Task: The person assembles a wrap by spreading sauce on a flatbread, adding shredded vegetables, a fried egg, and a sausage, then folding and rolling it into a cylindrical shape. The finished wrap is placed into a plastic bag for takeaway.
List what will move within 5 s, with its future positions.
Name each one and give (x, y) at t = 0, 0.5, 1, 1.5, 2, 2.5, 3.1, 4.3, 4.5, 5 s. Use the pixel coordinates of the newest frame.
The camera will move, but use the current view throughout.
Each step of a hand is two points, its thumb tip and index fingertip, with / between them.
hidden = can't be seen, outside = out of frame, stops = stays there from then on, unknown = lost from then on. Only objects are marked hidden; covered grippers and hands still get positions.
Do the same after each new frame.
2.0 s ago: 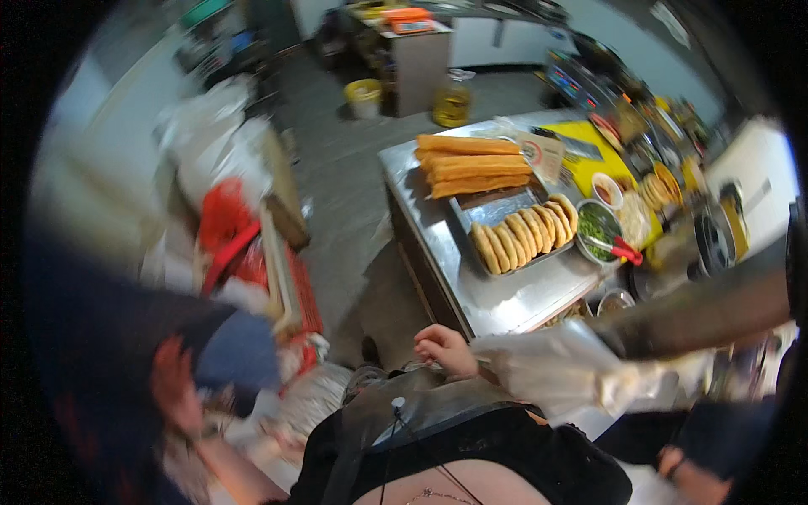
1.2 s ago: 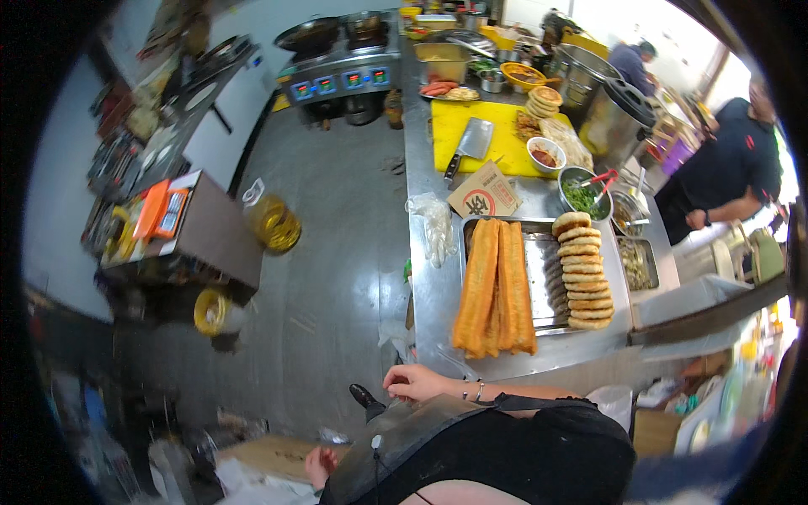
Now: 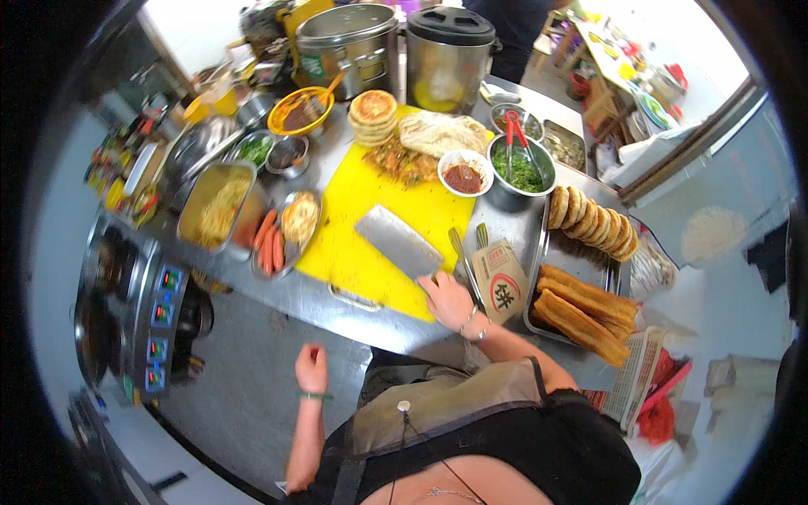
cleaver with black handle: (404, 246) (446, 245) (462, 248) (448, 222) stops
clear plastic bag: (444, 133) (458, 140) (463, 127) (388, 244) (372, 243) (375, 251) stops
stack of thin flatbreads: (444, 133) (459, 141) (462, 130) (388, 247) (376, 248) stops
left hand: (320, 349)/(319, 349) (434, 127)/(439, 122) (461, 105)/(461, 103) (403, 211)/(401, 212) (384, 249)/(383, 241) (384, 234)/(379, 230) (388, 246)/(388, 244) (360, 246)/(364, 228) (337, 252)/(342, 240) (312, 238)/(310, 243)
right hand: (430, 295)/(420, 281) (449, 308)/(447, 288) (467, 310)/(472, 286) (427, 249)/(427, 236) (390, 244)/(392, 240) (392, 235)/(397, 233) (390, 245)/(396, 243) (396, 253)/(391, 241) (404, 218)/(404, 213) (459, 233)/(449, 241)

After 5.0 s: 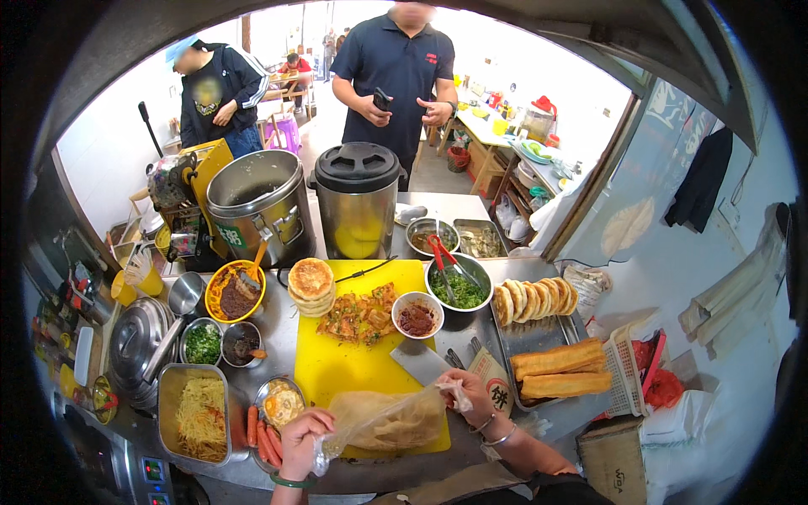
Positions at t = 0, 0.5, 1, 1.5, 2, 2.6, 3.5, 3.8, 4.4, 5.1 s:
clear plastic bag: (385, 420) (386, 404) (387, 415) (389, 421) (380, 416) (393, 424) (391, 434) (370, 409) (406, 438) (548, 431)
stack of thin flatbreads: (385, 422) (380, 408) (385, 414) (388, 417) (383, 418) (392, 421) (387, 422) (379, 395) stops
left hand: (322, 432)/(323, 437) (423, 436)/(426, 415) (356, 448)/(348, 416) (377, 487)/(376, 467) (356, 418)/(336, 402) (372, 418)/(372, 401) (326, 428)/(358, 419) (332, 416)/(336, 405) (355, 463)/(370, 461) (439, 462)/(438, 447)
right hand: (445, 377)/(438, 386) (450, 404)/(448, 408) (472, 396)/(470, 388) (434, 442)/(435, 431) (423, 429)/(439, 393) (416, 423)/(418, 403) (426, 403)/(416, 396) (417, 388)/(410, 375) (460, 433)/(452, 415) (573, 437)/(578, 434)

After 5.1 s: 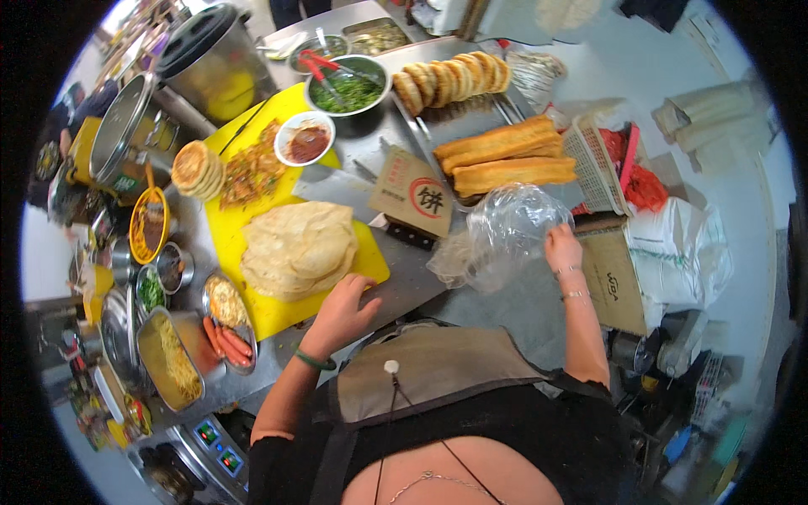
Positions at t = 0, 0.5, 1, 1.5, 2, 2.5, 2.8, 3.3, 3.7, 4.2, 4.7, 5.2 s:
clear plastic bag: (511, 234) (521, 230) (527, 221) (523, 219) (529, 222) (540, 211) (531, 226) (508, 223) stops
stack of thin flatbreads: (298, 249) (298, 249) (298, 249) (298, 249) (298, 249) (298, 249) (298, 249) (296, 249) (302, 243) (306, 242) (315, 243) (283, 235)
single thin flatbread: hidden hidden hidden hidden hidden hidden hidden hidden hidden (255, 209) (245, 196) (245, 196)
left hand: (378, 302)/(373, 282) (386, 317)/(381, 299) (453, 232)/(457, 224) (504, 181)/(505, 178) (368, 309)/(358, 312) (344, 437)/(338, 436) (341, 417)/(336, 421) (269, 274)/(260, 246) (260, 232)/(256, 226) (259, 222)/(251, 227) (270, 255)/(263, 252) (239, 232)/(235, 221)
right hand: (544, 240)/(549, 236) (531, 192)/(541, 193) (537, 192)/(538, 186) (530, 189)/(530, 181) (539, 211)/(551, 202) (518, 219)/(527, 199) (505, 210)/(509, 193) (329, 234)/(303, 211) (315, 192)/(316, 182) (328, 201)/(323, 190) (357, 237)/(366, 214) (322, 214)/(318, 204)

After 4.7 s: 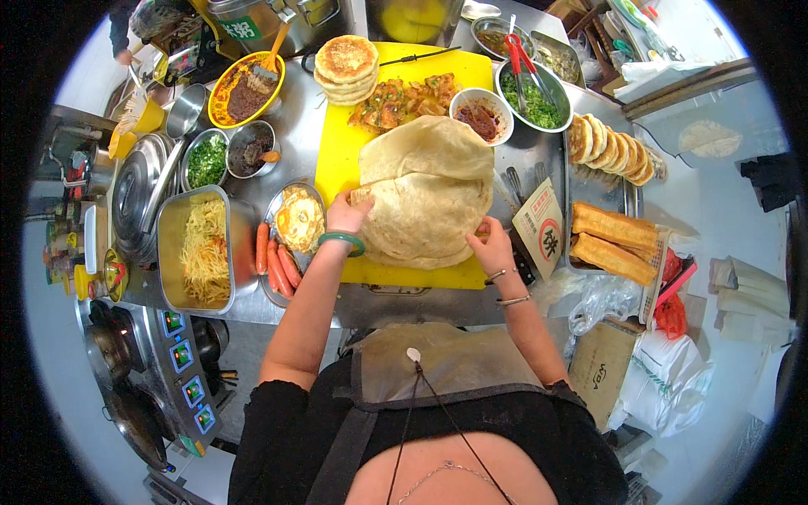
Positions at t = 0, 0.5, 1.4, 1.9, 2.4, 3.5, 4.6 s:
stack of thin flatbreads: (423, 212) (416, 194) (415, 239) (447, 228) (517, 230) (536, 229) (556, 235)
single thin flatbread: (423, 145) (423, 145) (423, 145) (423, 145) (374, 170) (413, 207) (407, 206)
left hand: (371, 197)/(360, 189) (372, 163)/(371, 148) (374, 270)/(371, 262) (442, 239)/(444, 224) (363, 200)/(348, 175) (436, 178)/(420, 163) (397, 238)/(394, 214)
right hand: (466, 232)/(483, 214) (465, 199)/(461, 185) (461, 253)/(472, 231) (435, 242)/(433, 222) (559, 218)/(556, 189) (569, 220)/(566, 196) (594, 232)/(593, 209)

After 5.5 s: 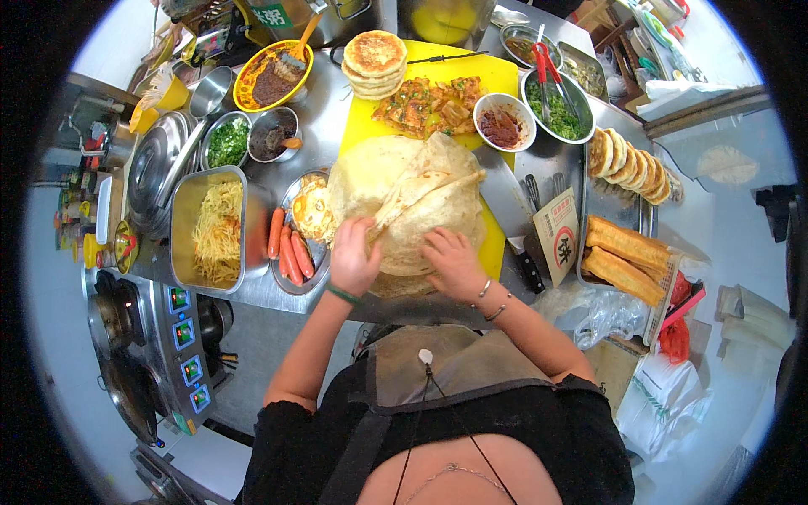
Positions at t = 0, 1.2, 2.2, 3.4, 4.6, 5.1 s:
stack of thin flatbreads: (419, 221) (441, 235) (532, 254) (415, 210) (432, 211) (428, 213)
left hand: (373, 236)/(368, 217) (373, 215)/(378, 214) (394, 182)/(385, 170) (343, 240)/(342, 216) (399, 279)/(416, 258) (399, 278)/(407, 264)
right hand: (430, 276)/(422, 247) (507, 258)/(496, 228) (596, 266)/(599, 224) (481, 237)/(495, 210) (470, 265)/(470, 250) (480, 286)/(479, 269)

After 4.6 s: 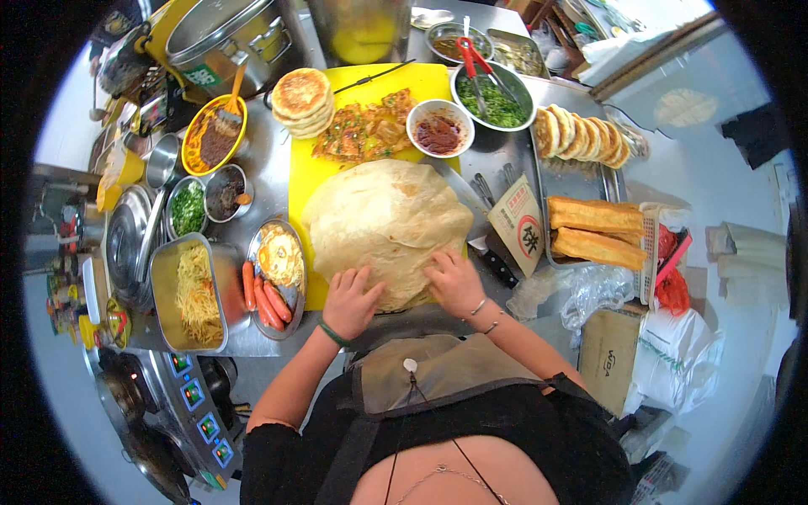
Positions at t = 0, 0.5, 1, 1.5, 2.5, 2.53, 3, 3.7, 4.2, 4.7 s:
wooden sauce spoon: (240, 198) (240, 198) (240, 198) (227, 187) (270, 171) (271, 169) (400, 198) (401, 203) (426, 222) (446, 240)
left hand: (371, 305)/(382, 283) (371, 304)/(375, 290) (307, 293)/(293, 276) (254, 215)/(233, 219) (266, 217)/(243, 215) (266, 219)/(243, 216) (348, 281)/(344, 268) (369, 312)/(369, 298) (364, 315)/(365, 303) (363, 314)/(364, 303)
right hand: (436, 277)/(432, 262) (452, 294)/(447, 278) (322, 221)/(295, 199) (239, 189)/(234, 182) (303, 150)/(295, 161) (310, 148)/(300, 158) (424, 199)/(419, 193) (411, 223)/(415, 222) (439, 245)/(444, 246) (456, 256)/(461, 253)

